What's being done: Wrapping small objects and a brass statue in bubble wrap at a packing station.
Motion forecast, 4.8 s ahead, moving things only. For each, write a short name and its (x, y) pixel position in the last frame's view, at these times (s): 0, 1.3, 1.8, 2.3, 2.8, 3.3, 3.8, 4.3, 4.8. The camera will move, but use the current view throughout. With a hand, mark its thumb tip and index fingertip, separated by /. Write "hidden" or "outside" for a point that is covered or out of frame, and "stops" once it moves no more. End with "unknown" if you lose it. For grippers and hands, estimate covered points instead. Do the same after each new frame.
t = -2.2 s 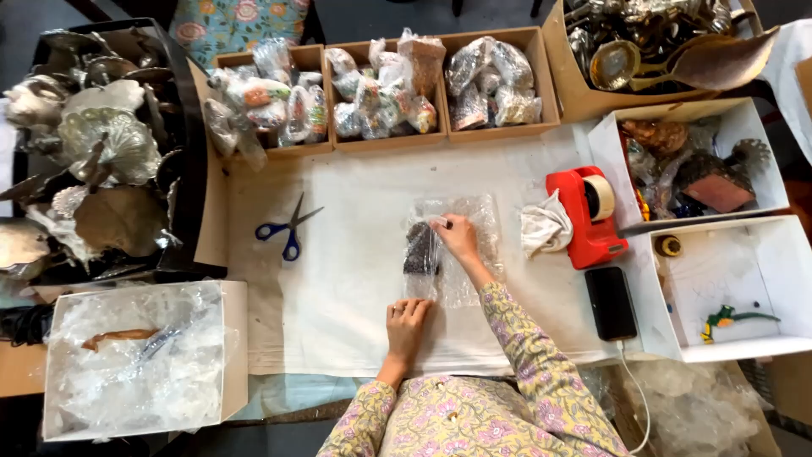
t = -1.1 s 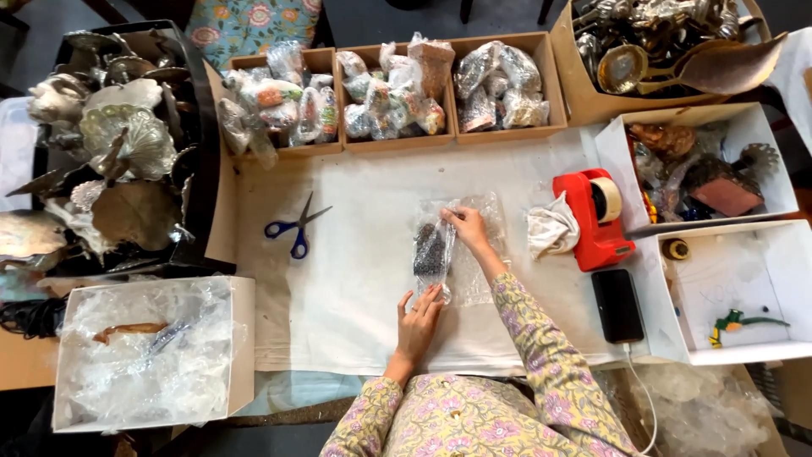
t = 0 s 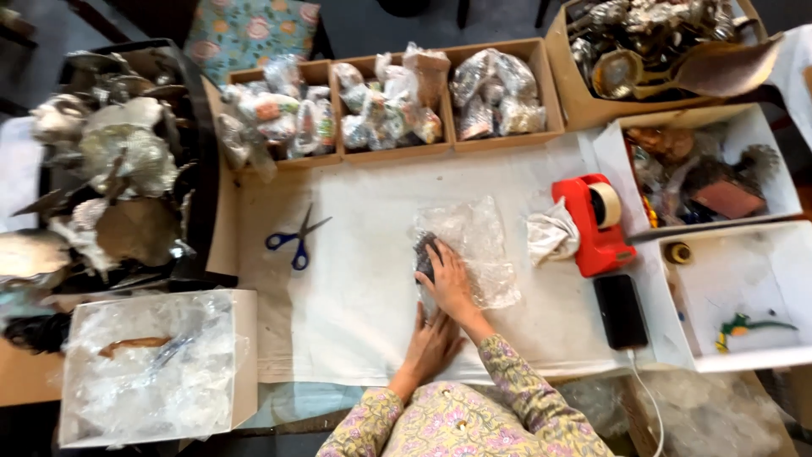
small dark metal statue: (428, 258) (445, 263) (446, 265) stops
clear bubble wrap sheet: (466, 253) (456, 237) (450, 237) (450, 233) (452, 233) (450, 235) (451, 236) (453, 236) (462, 239)
left hand: (464, 340)/(457, 311) (414, 261)/(404, 249) (400, 272)/(397, 273) (445, 249)/(441, 236) (448, 257)/(441, 251) (444, 255)/(436, 253) (438, 250)/(435, 246) (435, 249)/(433, 245) (448, 221)/(442, 186)
right hand: (417, 273)/(427, 246) (464, 286)/(447, 259) (455, 280)/(464, 251) (460, 256)/(455, 245) (458, 251)/(457, 241) (457, 248)/(459, 243) (462, 248)/(467, 244) (437, 288)/(444, 254) (438, 289)/(447, 252)

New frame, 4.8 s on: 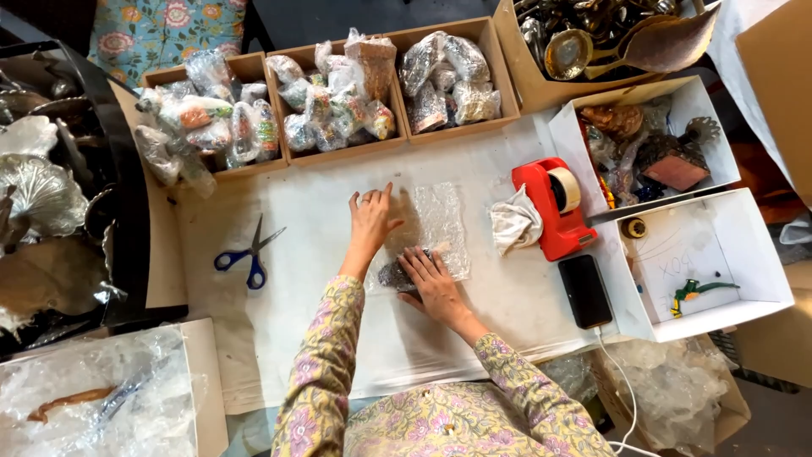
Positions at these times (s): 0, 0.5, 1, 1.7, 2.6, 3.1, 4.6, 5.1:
small dark metal statue: (406, 272) (406, 270) (424, 277) (406, 272) (418, 273) (422, 264) (420, 271) (424, 247)
clear bubble wrap sheet: (417, 237) (415, 244) (417, 265) (410, 274) (414, 274) (421, 260) (422, 271) (425, 238)
left hand: (401, 219)/(390, 183) (410, 219)/(405, 214) (412, 272)/(407, 268) (404, 309)/(410, 286) (404, 290)/(408, 270) (395, 258)/(396, 249) (402, 278)/(405, 263) (378, 254)/(355, 233)
right hand: (399, 294)/(403, 255) (398, 295)/(401, 258) (418, 289)/(437, 265) (436, 297)/(428, 285) (431, 282)/(423, 268) (433, 250)/(430, 243) (428, 302)/(430, 261) (425, 265)/(425, 265)

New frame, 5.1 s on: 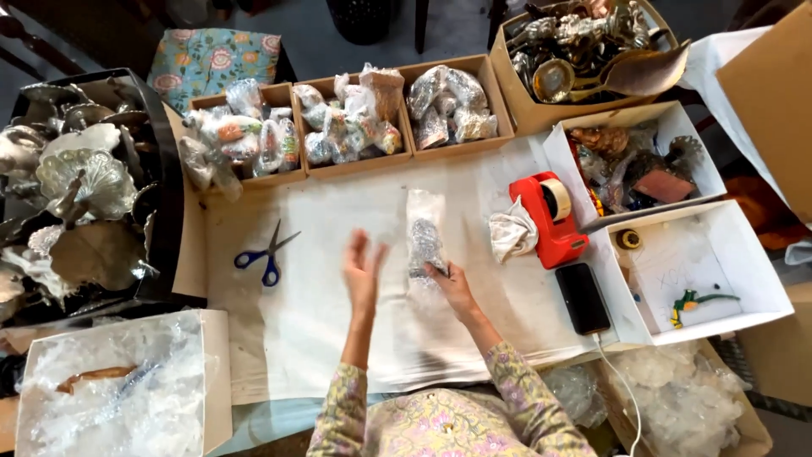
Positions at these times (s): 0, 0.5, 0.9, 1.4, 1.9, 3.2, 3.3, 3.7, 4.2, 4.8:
small dark metal statue: (425, 250) (407, 261) (408, 259) (410, 256) (444, 274) (441, 263) (443, 262) (425, 258) (430, 256) (432, 256)
clear bubble wrap sheet: (425, 241) (402, 246) (384, 235) (408, 246) (437, 264) (440, 262) (442, 261) (422, 255) (426, 254) (429, 255)
strip of clear tape: hidden hidden hidden hidden hidden hidden hidden (554, 228) (568, 227) (586, 250)
left hand: (380, 248)/(359, 230) (414, 261)/(418, 260) (403, 248)/(408, 248) (380, 262)/(378, 244) (443, 280)/(443, 271) (433, 263)/(436, 259) (434, 262)/(438, 258) (425, 256)/(425, 252) (428, 255)/(429, 254) (432, 256)/(432, 253)
right hand: (425, 265)/(426, 267) (414, 282)/(421, 261) (402, 284)/(407, 250) (409, 283)/(408, 263) (458, 300)/(445, 283) (562, 223)/(569, 224) (563, 227)/(568, 228) (564, 232)/(570, 235) (578, 231)/(579, 238) (584, 248)/(600, 250)

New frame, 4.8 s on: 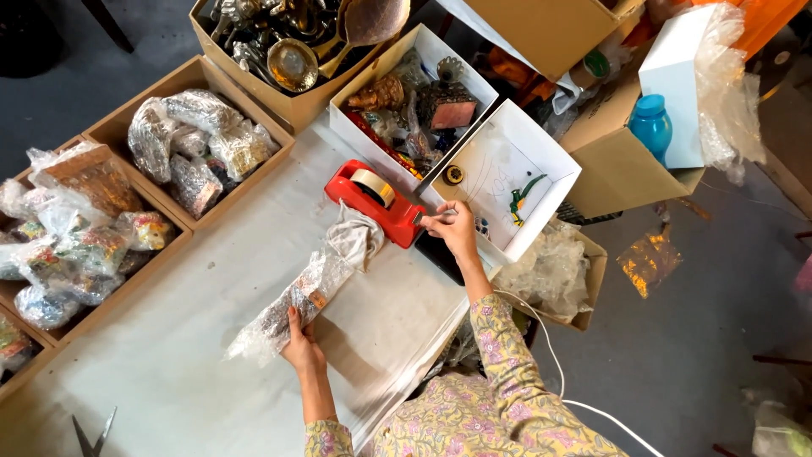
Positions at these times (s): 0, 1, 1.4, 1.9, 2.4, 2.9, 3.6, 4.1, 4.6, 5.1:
small dark metal statue: (292, 311) (294, 319) (301, 314) (274, 345) (261, 364) (263, 362) (266, 360) (265, 357) (279, 366) (283, 354)
clear bubble wrap sheet: (287, 312) (289, 318) (294, 316) (267, 354) (257, 368) (250, 377) (251, 372) (251, 368) (261, 371) (260, 354)
strip of clear tape: (428, 217) (444, 240) (350, 286) (287, 339) (264, 362) hidden hidden hidden hidden hidden
left hand: (290, 312)/(290, 307) (292, 313)/(290, 308) (303, 313)/(294, 305) (282, 344)/(275, 330) (266, 362)/(265, 345) (264, 362)/(259, 348) (263, 366)/(257, 352) (261, 362)/(256, 350) (270, 367)/(265, 356) (145, 437)/(160, 393)
right hand: (426, 217)/(439, 210) (443, 235)/(448, 234) (351, 293)/(350, 276) (288, 342)/(297, 326) (271, 367)/(272, 355) (271, 365)/(265, 327) (271, 356)/(274, 328) (263, 370)/(265, 313) (287, 366)/(283, 352) (287, 356)/(281, 348)

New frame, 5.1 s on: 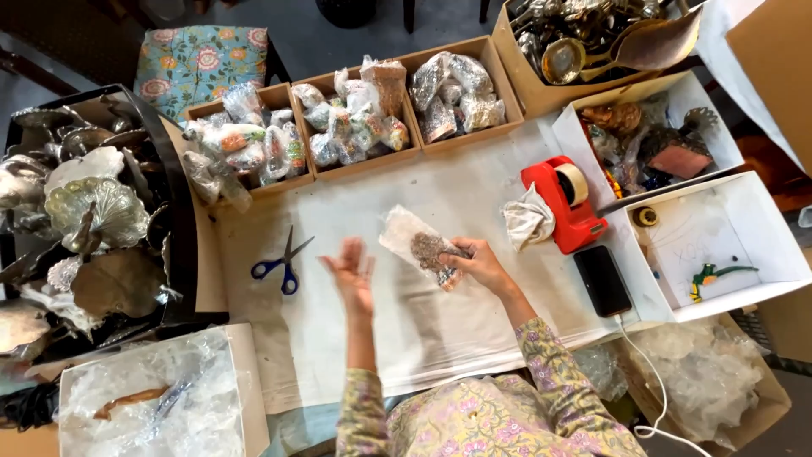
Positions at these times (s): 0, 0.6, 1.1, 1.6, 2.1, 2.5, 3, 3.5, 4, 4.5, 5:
clear bubble wrap sheet: (424, 246) (430, 249) (439, 259) (434, 257) (431, 241) (421, 244) (429, 246) (428, 253) (428, 243) (428, 239) (426, 236)
left hand: (330, 254)/(346, 237) (407, 252)/(404, 233) (429, 244)/(420, 216) (435, 247)/(434, 228) (387, 247)/(394, 236) (418, 244)/(414, 235) (423, 287)/(435, 264) (429, 312)/(428, 280) (429, 282)/(421, 275) (430, 266)/(420, 269) (427, 265)/(404, 249)
right hand: (442, 259)/(437, 253) (447, 261)/(443, 256) (442, 261)/(439, 258) (443, 260)/(440, 257) (441, 255)/(442, 249) (438, 256)/(437, 244) (445, 255)/(442, 251) (453, 290)/(442, 278) (444, 275)/(450, 273) (439, 268)/(451, 261) (443, 277)/(437, 267)

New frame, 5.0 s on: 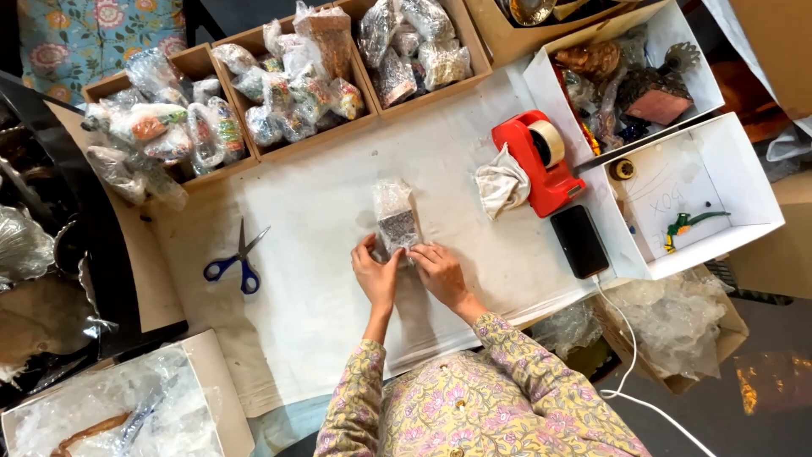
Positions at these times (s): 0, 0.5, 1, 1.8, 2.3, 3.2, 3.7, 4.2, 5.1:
strip of clear tape: hidden hidden hidden hidden hidden (566, 161) (579, 178) (573, 188) (405, 228)
left hand: (400, 250)/(373, 236) (406, 249)/(391, 244) (397, 253)/(395, 249) (407, 244)/(403, 258) (409, 241)/(410, 247) stops
right hand: (418, 261)/(411, 252) (413, 249)/(411, 243) (407, 254)/(419, 219) (442, 231)/(456, 215) (579, 174)/(586, 170) (575, 176)/(574, 169) (582, 183)/(598, 176) (577, 192)/(588, 190) (407, 237)/(409, 228)

